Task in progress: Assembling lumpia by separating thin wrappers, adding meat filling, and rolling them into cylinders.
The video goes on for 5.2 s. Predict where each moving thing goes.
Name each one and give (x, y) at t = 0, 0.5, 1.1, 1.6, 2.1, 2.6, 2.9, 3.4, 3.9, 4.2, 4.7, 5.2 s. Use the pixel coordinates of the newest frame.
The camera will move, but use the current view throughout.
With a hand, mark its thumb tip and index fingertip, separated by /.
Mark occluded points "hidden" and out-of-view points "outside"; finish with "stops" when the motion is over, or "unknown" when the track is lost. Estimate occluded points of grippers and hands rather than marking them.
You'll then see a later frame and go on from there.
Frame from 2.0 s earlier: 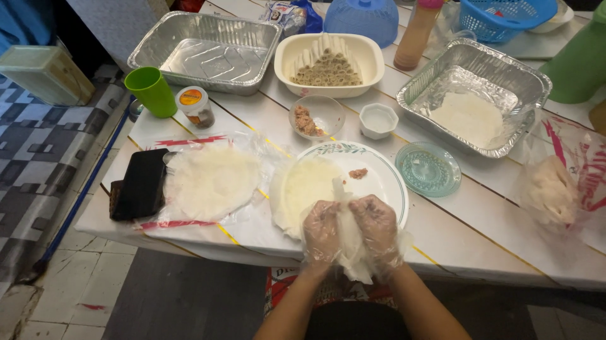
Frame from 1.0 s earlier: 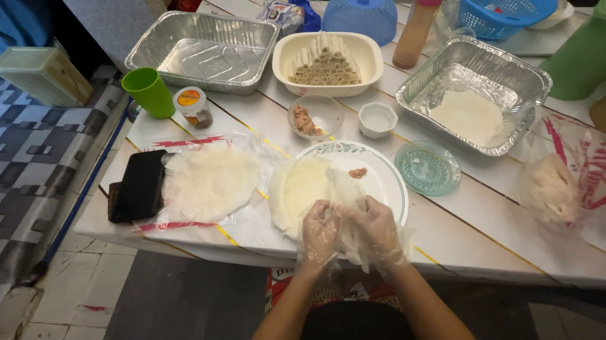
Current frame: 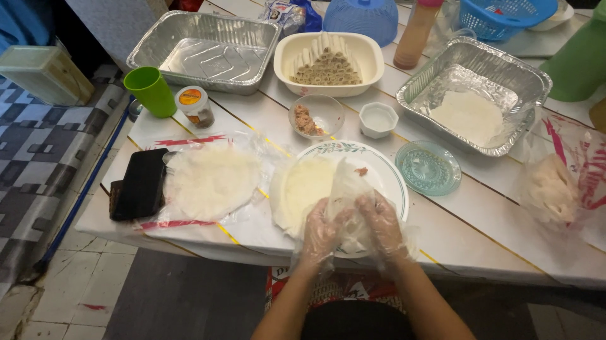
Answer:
thin lumpia wrapper: (347, 210) (347, 212) (345, 209) (348, 213) (349, 213) (349, 217) (349, 214) (352, 227) (354, 235) (350, 229) (353, 234) (352, 239)
left hand: (354, 210)/(345, 205) (346, 207)/(341, 214) (343, 206)/(338, 213) (345, 210)/(339, 212) (349, 207)/(332, 198) (340, 211)/(337, 212) (346, 215)/(337, 209) (349, 217)/(346, 217) (345, 215)/(342, 216) (337, 214)/(336, 211) (344, 214)/(342, 221) (348, 221)/(344, 222)
right hand: (351, 193)/(350, 194) (353, 207)/(358, 204) (359, 200)/(360, 199) (348, 205)/(356, 207) (351, 205)/(357, 203) (352, 205)/(362, 204) (353, 206)/(361, 208) (350, 207)/(360, 209) (353, 211)/(355, 217) (360, 210)/(359, 216) (356, 210)/(355, 214) (342, 214)/(355, 196)

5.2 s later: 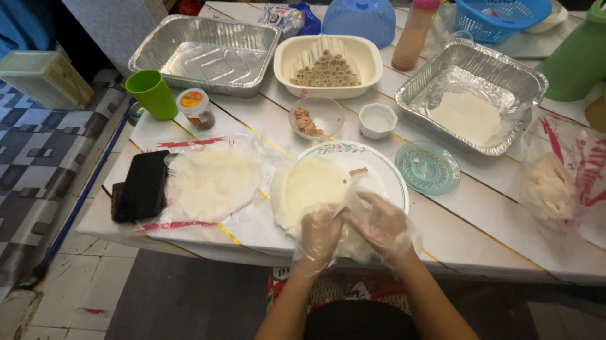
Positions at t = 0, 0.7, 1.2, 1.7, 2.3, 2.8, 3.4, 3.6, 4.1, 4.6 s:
thin lumpia wrapper: (353, 238) (356, 222) (351, 220) (351, 221) (351, 220) (359, 226) (352, 220) (352, 220) (349, 218) (346, 208)
thin lumpia wrapper: hidden (362, 190) (358, 195) (355, 187) (358, 199) (356, 195) (358, 202) (358, 203) (362, 205) (371, 190)
left hand: (349, 220)/(345, 221) (344, 217)/(342, 209) (323, 214)/(329, 204) (325, 214)/(328, 208) (327, 216)/(326, 200) (342, 206)/(336, 197) (331, 210)/(333, 210) (325, 206)/(328, 209) (317, 208)/(320, 203) (308, 207)/(305, 192)
right hand: (344, 214)/(356, 196) (352, 203)/(366, 200) (347, 204)/(364, 196) (348, 206)/(354, 200) (386, 206)/(382, 201) (366, 203)/(364, 197) (378, 215)/(374, 210) (378, 209)/(375, 204) (380, 199)/(378, 196) (399, 182)/(400, 180)

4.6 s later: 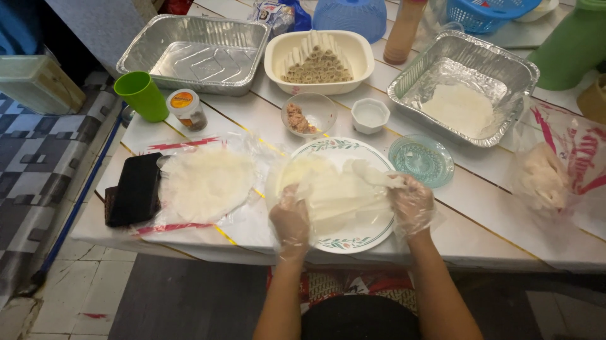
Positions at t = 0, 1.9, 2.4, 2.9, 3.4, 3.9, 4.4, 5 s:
thin lumpia wrapper: (339, 204) (344, 214) (347, 203) (454, 98) (444, 105) stops
thin lumpia wrapper: (365, 185) (453, 103) (453, 103) hidden hidden hidden hidden hidden
small stack of round lumpia wrappers: (294, 175) (294, 175) (294, 175) (294, 175) (303, 193) (313, 174) (329, 194) (334, 210)
left hand: (302, 204)/(299, 189) (334, 200)/(339, 185) (305, 188)/(301, 184) (274, 191)/(269, 176) (256, 192)/(247, 179) (279, 196)/(262, 176) (307, 207)/(309, 202) (315, 202)/(317, 196)
right hand: (393, 176)/(394, 175) (367, 182)/(360, 133) (362, 179)/(363, 174) (476, 85)/(496, 74) (313, 230)/(307, 215) (355, 156)/(352, 152) (360, 172)/(363, 149) (360, 179)/(363, 157)

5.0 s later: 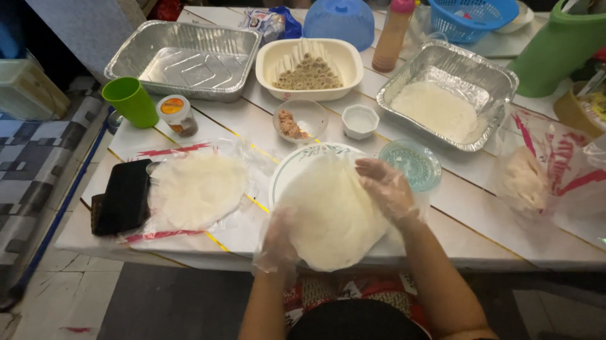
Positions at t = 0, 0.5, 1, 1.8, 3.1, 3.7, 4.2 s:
small stack of round lumpia wrappers: (331, 213) (328, 213) (330, 203) (334, 202) (326, 201) (330, 205) (319, 193)
left hand: (310, 206)/(312, 200) (301, 206)/(297, 188) (302, 202)/(295, 187) (309, 217)/(309, 203) (285, 204)/(291, 213) (304, 201)/(297, 187) (298, 195)/(291, 175)
right hand: (355, 182)/(357, 161) (347, 200)/(348, 187) (365, 173)/(371, 165) (372, 182)/(381, 161) (367, 195)/(373, 170) (359, 204)/(361, 170) (328, 209)/(324, 203)

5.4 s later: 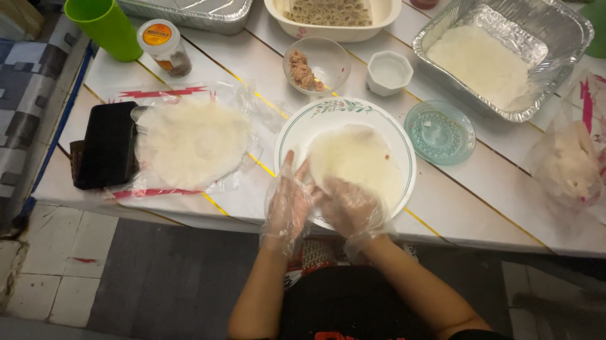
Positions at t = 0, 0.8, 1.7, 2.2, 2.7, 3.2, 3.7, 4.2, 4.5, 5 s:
small stack of round lumpia wrappers: (354, 170) (358, 169) (359, 169) (358, 169) (356, 168) (353, 170) (357, 166) (346, 163) (342, 161) (344, 158)
left hand: (283, 175)/(288, 154) (322, 190)/(329, 187) (338, 204)/(339, 186) (349, 212)/(346, 192) (351, 202)/(347, 189) (332, 201)/(319, 175) (334, 195)/(320, 168) (321, 188)/(338, 184) (314, 193)/(325, 181) (333, 202)/(304, 170)
right hand: (317, 192)/(324, 185) (352, 204)/(349, 192) (343, 198)/(347, 198) (346, 195)/(346, 194) (347, 197)/(346, 193) (353, 210)/(352, 189) (358, 212)/(359, 202) (372, 180)/(360, 164) (365, 203)/(357, 195) (365, 194)/(361, 194)

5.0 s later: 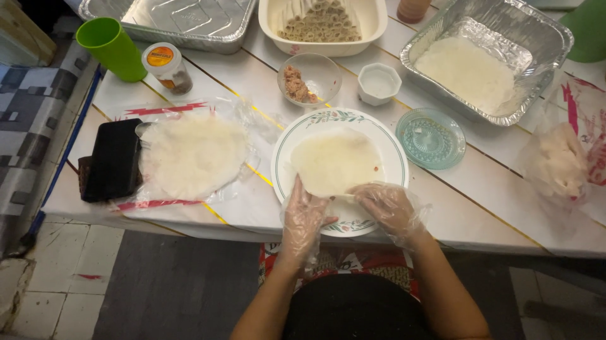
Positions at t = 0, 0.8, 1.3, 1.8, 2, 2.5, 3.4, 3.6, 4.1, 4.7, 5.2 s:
left hand: (327, 207)/(298, 178) (307, 206)/(306, 181) (308, 216)/(305, 187) (316, 207)/(311, 190) (308, 202)/(310, 189) (313, 203)/(308, 190) (318, 201)/(317, 199) (317, 200)/(316, 199) (322, 200)/(320, 200) (324, 207)/(320, 208) (320, 204)/(316, 209)
right hand: (357, 199)/(354, 199) (346, 217)/(345, 220) (328, 214)/(328, 209) (319, 208)/(314, 203) (325, 221)/(314, 215) (327, 215)/(318, 211) (321, 197)/(326, 199) (323, 197)/(329, 198) (321, 197)/(328, 198) (325, 195)/(331, 199) (322, 198)/(326, 199)

